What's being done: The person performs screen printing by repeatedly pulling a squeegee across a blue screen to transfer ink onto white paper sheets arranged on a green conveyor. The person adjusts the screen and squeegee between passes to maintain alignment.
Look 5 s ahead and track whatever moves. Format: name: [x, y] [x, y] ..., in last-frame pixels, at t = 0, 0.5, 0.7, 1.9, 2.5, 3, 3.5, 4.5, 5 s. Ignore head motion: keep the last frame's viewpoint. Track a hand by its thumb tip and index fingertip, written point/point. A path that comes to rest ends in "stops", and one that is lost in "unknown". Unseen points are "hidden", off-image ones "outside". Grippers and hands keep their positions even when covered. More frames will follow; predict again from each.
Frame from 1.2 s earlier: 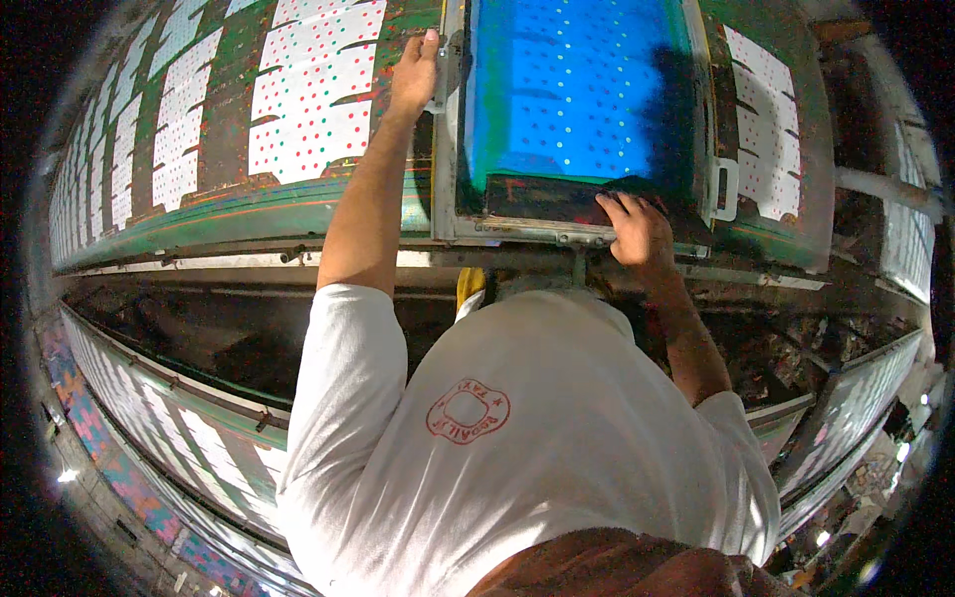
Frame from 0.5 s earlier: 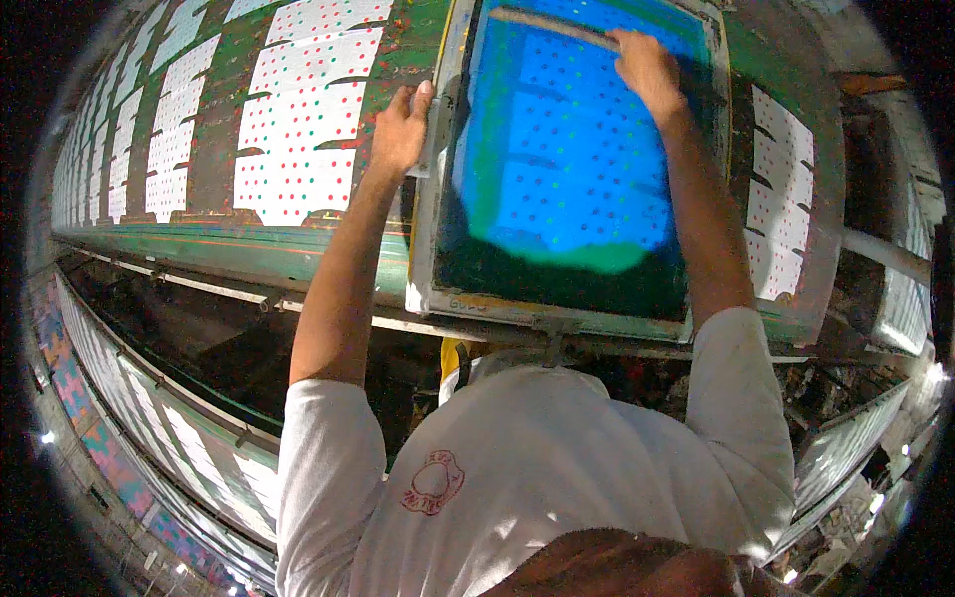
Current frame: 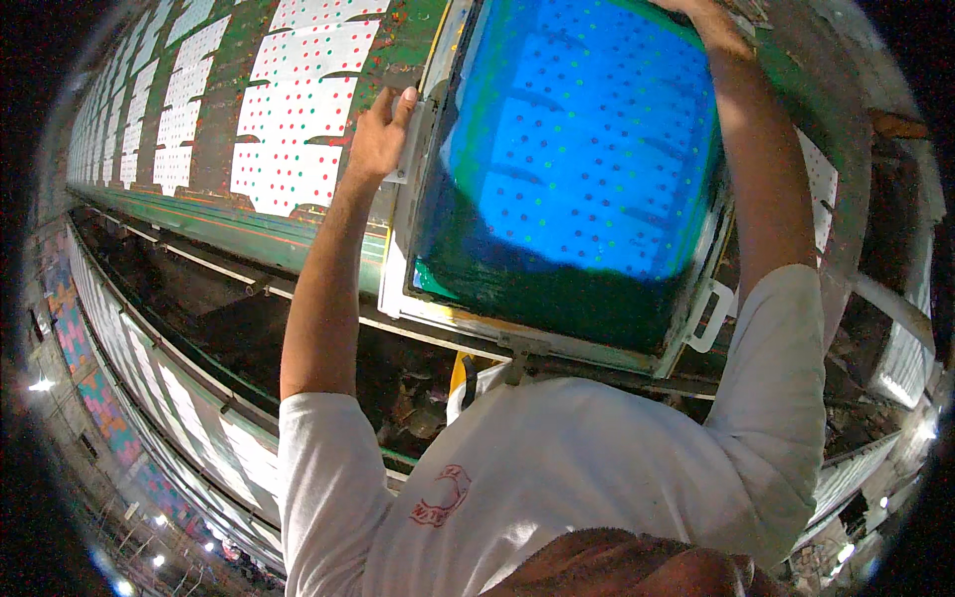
blue printing screen with metal frame: [575, 167] [572, 174] [579, 161] [573, 146] [574, 148] [593, 159] [720, 207] [757, 243] [755, 243]
dark wooden squeegee: [657, 3] [594, 78] [582, 188] [542, 299] [535, 307] [542, 314] [661, 340] [713, 352] [710, 341]
left hand: [412, 87]/[405, 97] [411, 78]/[407, 93] [415, 74]/[414, 85] [418, 71]/[395, 66] [414, 75]/[385, 72] [391, 76]/[395, 76] [583, 75]/[564, 68] [703, 170]/[671, 154] [710, 166]/[680, 156]
right hand: outside [641, 103]/[624, 90] [619, 223]/[598, 192] [611, 354]/[615, 323] [700, 302]/[722, 280] [706, 319]/[732, 289] [791, 333]/[803, 316] [807, 344]/[817, 330] [743, 390]/[746, 371]

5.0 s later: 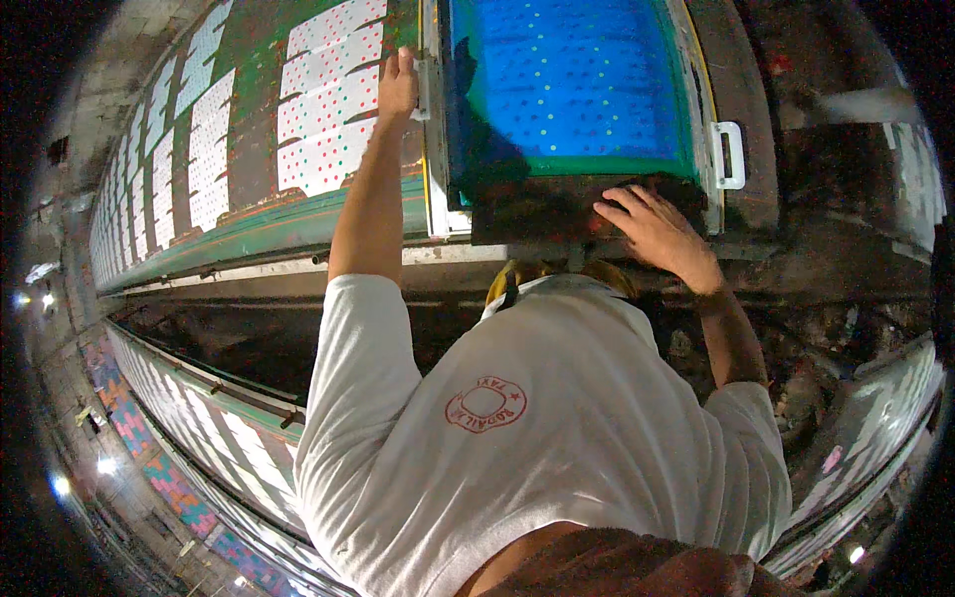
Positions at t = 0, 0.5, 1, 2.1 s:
dark wooden squeegee: [585, 209] [596, 142] outside [595, 151]
left hand: [401, 49]/[412, 61] [408, 46]/[409, 50] [415, 54]/[393, 72] [381, 85]/[382, 84]
right hand: [624, 235]/[601, 205] [620, 159]/[599, 130] outside [616, 157]/[604, 146]

